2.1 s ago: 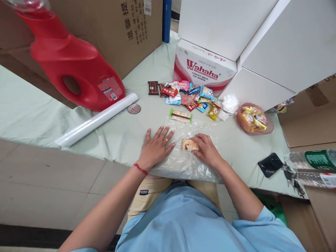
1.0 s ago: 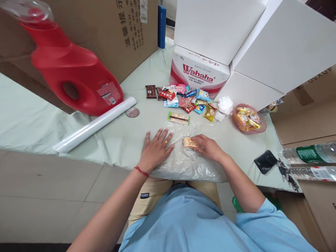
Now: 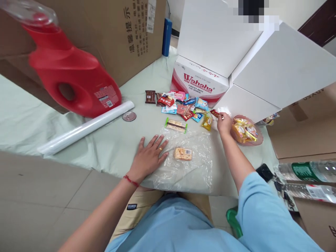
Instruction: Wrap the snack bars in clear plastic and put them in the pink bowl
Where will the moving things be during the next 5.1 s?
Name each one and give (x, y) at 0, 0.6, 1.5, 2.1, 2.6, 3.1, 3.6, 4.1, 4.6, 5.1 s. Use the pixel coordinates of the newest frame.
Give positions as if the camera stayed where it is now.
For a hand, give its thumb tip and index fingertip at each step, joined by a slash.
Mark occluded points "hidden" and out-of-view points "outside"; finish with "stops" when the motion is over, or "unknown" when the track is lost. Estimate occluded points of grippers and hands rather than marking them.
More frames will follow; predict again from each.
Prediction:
red and cream snack packet: (216, 113) (183, 151) (184, 153) (186, 153) (187, 153) (187, 153) (185, 151) stops
clear plastic sheet: (184, 160) (184, 160) (184, 160) (184, 162) (186, 158) (185, 153) (179, 151) (182, 149) (188, 147) (187, 148)
left hand: (167, 153)/(170, 141) (166, 153)/(169, 141) (161, 152)/(164, 140) (158, 158)/(168, 153) (166, 174)/(167, 162) (157, 157)/(160, 156) (158, 150)/(159, 151) (187, 177)/(196, 167) (187, 159)/(191, 150) (187, 158)/(191, 150)
right hand: (218, 116)/(216, 114) (184, 160)/(185, 156) (185, 158)/(182, 148) (188, 162)/(184, 147) (198, 178)/(197, 169) (200, 154)/(194, 154) (196, 148)/(194, 147) (192, 146)/(193, 148) (196, 135)/(196, 136) (190, 138)/(192, 138)

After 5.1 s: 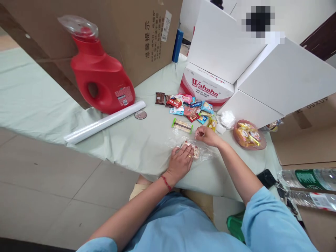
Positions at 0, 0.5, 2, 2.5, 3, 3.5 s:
red and cream snack packet: (192, 149) (186, 151) (190, 151) (187, 150) (182, 149) (184, 150)
clear plastic sheet: (193, 147) (184, 147) (196, 155) (188, 150) (181, 149) (183, 150)
left hand: (192, 157)/(196, 150) (184, 154)/(192, 153) (190, 166)/(197, 155) (191, 166)/(197, 159) (177, 159)/(182, 155) (181, 150)/(181, 153)
right hand: (196, 139)/(197, 139) (191, 155)/(184, 148) (205, 157)/(207, 156) (194, 149)/(195, 152) (186, 146)/(186, 148) (189, 150)/(187, 152)

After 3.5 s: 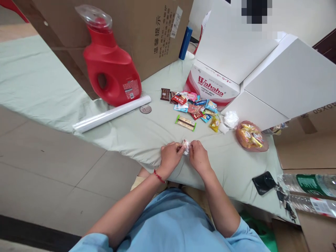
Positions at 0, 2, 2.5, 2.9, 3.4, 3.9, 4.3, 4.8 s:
tan cracker pack: hidden (274, 135) (260, 132) (252, 133) (253, 130) (257, 134) stops
red and cream snack packet: (185, 146) (274, 132) (259, 130) hidden hidden hidden hidden hidden
clear plastic sheet: (185, 146) (275, 133) (260, 131) (252, 133) (253, 130) (257, 134) stops
clear plastic sheet: (224, 128) (224, 128) (224, 128) (224, 128) (224, 128) (212, 142) (198, 159) (194, 167)
left hand: (183, 146)/(183, 150) (164, 155)/(171, 150) (164, 155)/(172, 150) (164, 155)/(171, 151) (165, 155)/(171, 151) (165, 156)/(169, 155) (191, 160)/(185, 150) (181, 158)/(178, 162)
right hand: (191, 146)/(189, 148) (281, 134)/(277, 132) (262, 129)/(258, 131) (255, 136)/(258, 136) (256, 129)/(253, 128) unknown

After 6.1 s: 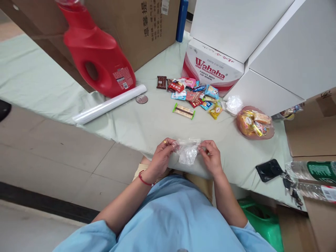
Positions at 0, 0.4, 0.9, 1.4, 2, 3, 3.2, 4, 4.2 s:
clear plastic sheet: (188, 150) (190, 144) (193, 154) (194, 150) (190, 153) (226, 148) (219, 148) (192, 146) (189, 139)
left hand: (177, 145)/(174, 146) (167, 137)/(162, 138) (179, 148)/(180, 146) (176, 143)/(175, 143) (178, 151)/(178, 153) (174, 142)/(174, 150) (185, 142)/(190, 149) (182, 140)/(184, 144) (170, 135)/(173, 137)
right hand: (200, 147)/(198, 147) (215, 150)/(216, 150) (219, 154)/(219, 154) (223, 156)/(220, 158) (202, 145)/(202, 146) (233, 142)/(230, 146) unknown

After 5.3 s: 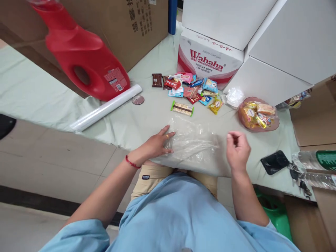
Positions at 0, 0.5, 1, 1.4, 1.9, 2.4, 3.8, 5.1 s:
clear plastic sheet: (192, 142) (190, 143) (187, 144) (189, 145) (185, 144) (186, 143) stops
green-edged snack bar: (182, 109) (182, 109) (182, 109) (182, 109) (182, 109) (182, 109) (208, 128) (203, 132)
left hand: (171, 151)/(174, 134) (167, 156)/(173, 134) (161, 159)/(171, 138) (158, 161)/(173, 151) (158, 146)/(162, 140) (171, 141)/(171, 130) (170, 146)/(178, 126) (175, 134)/(173, 133)
right hand: (224, 137)/(223, 135) (186, 169)/(178, 167) (213, 168)/(206, 159) (213, 173)/(204, 169) (169, 176)/(163, 167) (164, 196)/(155, 190) (213, 135)/(216, 127) (210, 138)/(212, 132)

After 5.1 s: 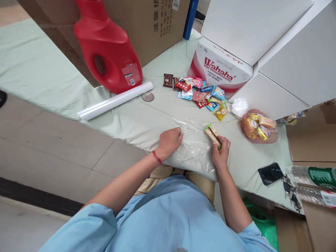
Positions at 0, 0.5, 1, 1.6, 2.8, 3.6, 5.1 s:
green-edged snack bar: (213, 136) (223, 139) (231, 141) (201, 142) (190, 137) stops
light blue snack packet: (212, 106) (212, 106) (212, 106) (212, 106) (212, 103) (195, 140) (196, 141)
left hand: (182, 134)/(180, 134) (168, 141)/(169, 134) (172, 143)/(176, 137) (173, 142)/(174, 132) (172, 141)/(174, 128) (173, 140)/(174, 128) (162, 152)/(172, 143)
right hand: (215, 143)/(217, 137) (222, 143)/(223, 140) (229, 145)/(230, 142) (204, 149)/(203, 143) (212, 107)/(210, 107) (199, 142)/(203, 147) (203, 169)/(202, 155)

